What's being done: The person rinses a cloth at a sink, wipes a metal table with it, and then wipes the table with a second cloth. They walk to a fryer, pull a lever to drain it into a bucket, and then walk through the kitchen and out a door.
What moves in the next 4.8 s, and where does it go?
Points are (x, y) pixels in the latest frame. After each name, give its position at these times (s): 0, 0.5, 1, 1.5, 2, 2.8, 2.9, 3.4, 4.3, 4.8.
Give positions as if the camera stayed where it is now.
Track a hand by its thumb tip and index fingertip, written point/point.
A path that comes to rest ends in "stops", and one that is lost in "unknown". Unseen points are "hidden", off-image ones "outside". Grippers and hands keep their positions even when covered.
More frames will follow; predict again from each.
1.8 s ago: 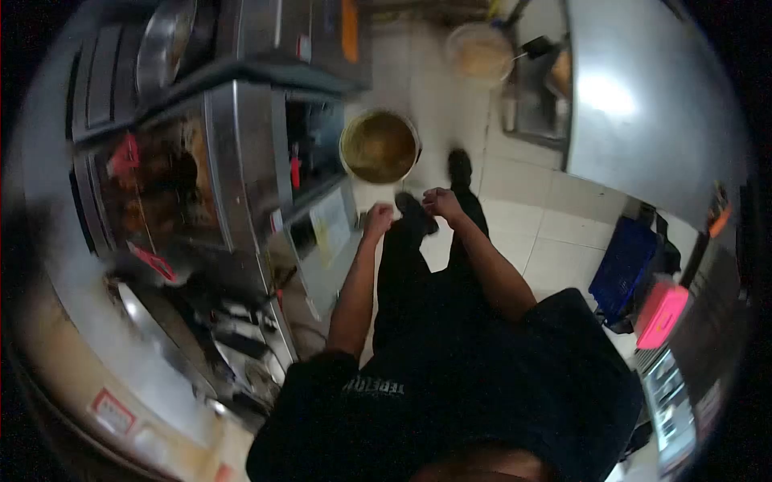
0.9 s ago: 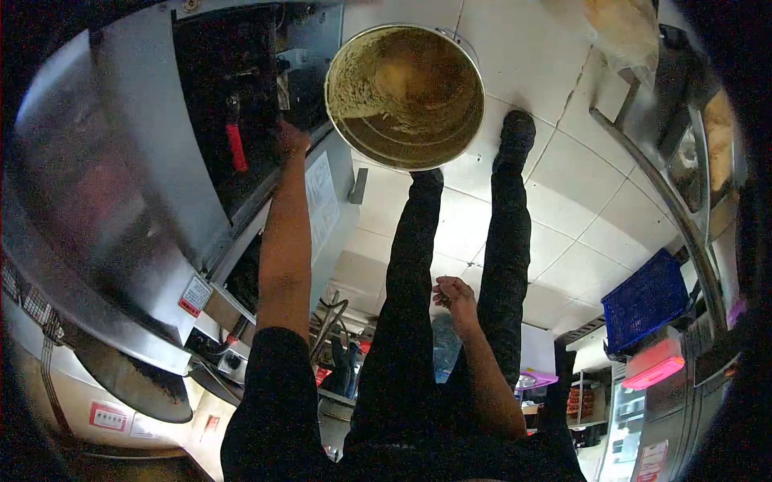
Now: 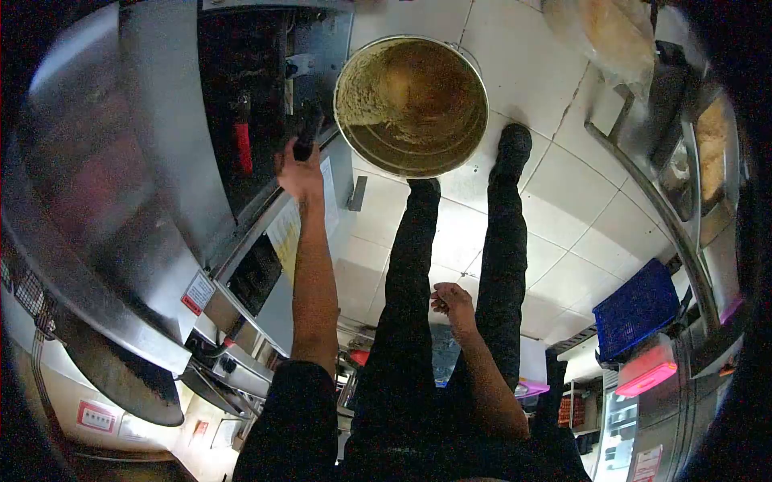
black drain pipe: (309, 133) (372, 170) (332, 108) (335, 96) (340, 95) (330, 97) (331, 94) stops
left hand: (313, 144)/(293, 138) (381, 222)/(362, 213) (331, 108)/(347, 106) (324, 87)/(338, 85) (322, 85)/(332, 87) (352, 91)/(356, 92) (352, 86)/(354, 90) (358, 91)/(366, 91) (353, 89)/(366, 85) (355, 104)/(360, 102)
right hand: (442, 286)/(435, 288) (378, 194)/(364, 200) (354, 140)/(365, 110) (360, 110)/(370, 87) (372, 106)/(379, 85) (372, 94)/(373, 101) (376, 101)/(377, 91) (381, 79)/(379, 109) (371, 93)/(377, 86) (370, 85)/(366, 84)

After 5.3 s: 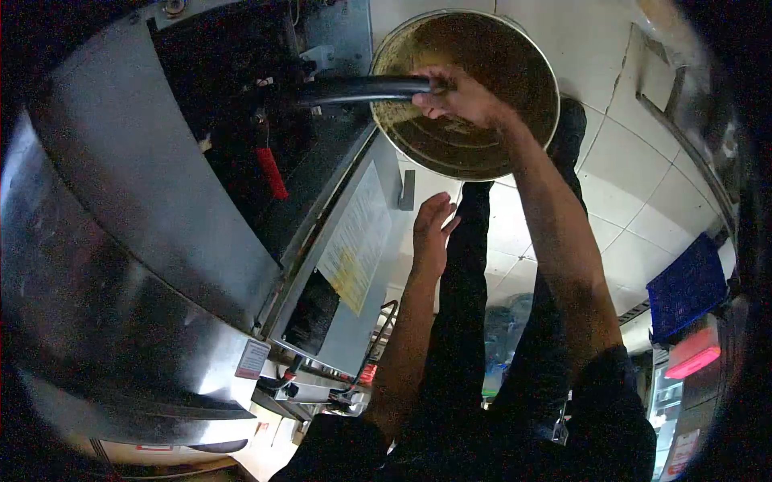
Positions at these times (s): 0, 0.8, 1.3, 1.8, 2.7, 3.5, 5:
black drain pipe: (361, 88) (365, 88) (365, 89) (364, 89) (365, 89) (364, 89) (408, 369)
left hand: (444, 204)/(444, 195) (455, 220)/(455, 212) (458, 219)/(457, 211) (458, 218)/(458, 211) (458, 220)/(458, 212) (460, 224)/(460, 216) (654, 313)/(648, 309)
right hand: (421, 74)/(412, 81) (423, 72)/(409, 83) (415, 70)/(412, 91) (413, 63)/(413, 98) (408, 67)/(405, 103) (400, 79)/(402, 94) (569, 419)/(568, 408)

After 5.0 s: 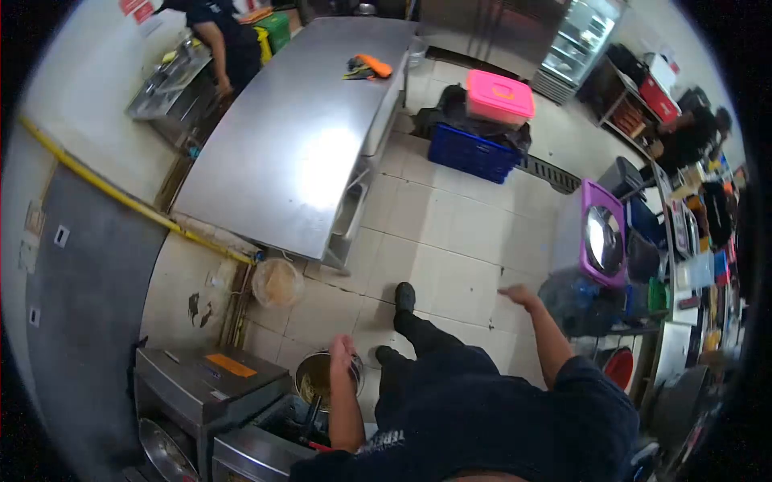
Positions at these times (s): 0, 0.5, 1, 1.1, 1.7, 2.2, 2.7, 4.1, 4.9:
left hand: (339, 331)/(344, 331) outside (642, 14)/(648, 12) (636, 12)/(642, 9) outside (643, 18)/(648, 16) (625, 10)/(626, 4) outside outside
right hand: (498, 294)/(508, 289) (715, 191)/(713, 172) unknown

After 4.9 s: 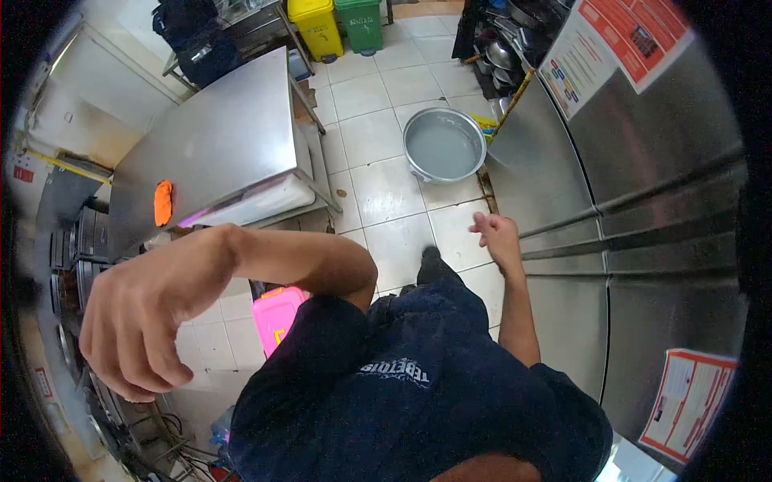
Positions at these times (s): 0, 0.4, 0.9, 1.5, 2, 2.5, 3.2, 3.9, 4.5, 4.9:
left hand: (93, 342)/(126, 384) outside outside outside outside outside outside outside outside outside
right hand: (477, 211)/(478, 222) (363, 51)/(347, 43) (329, 19)/(340, 18) (450, 94)/(447, 101) outside (447, 7)/(446, 8) outside outside outside outside

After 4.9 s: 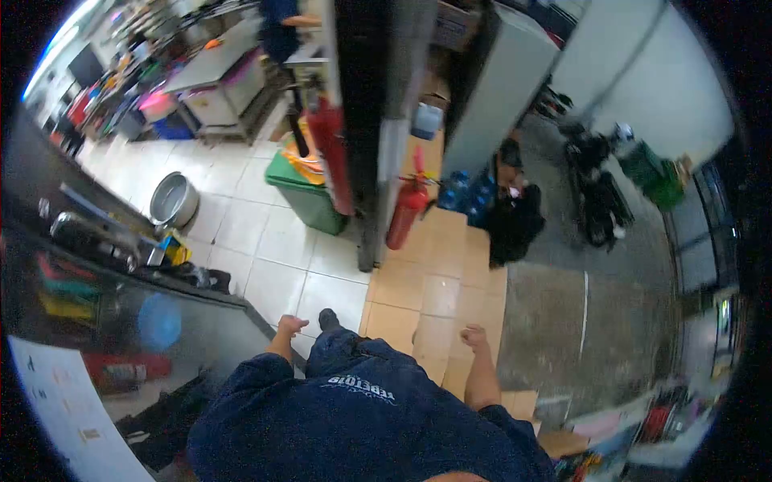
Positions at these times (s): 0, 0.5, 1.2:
left hand: (306, 320)/(302, 326) (245, 297)/(246, 302) (205, 230)/(206, 232)
right hand: (464, 329)/(464, 329) (313, 249)/(314, 252) (215, 159)/(218, 165)

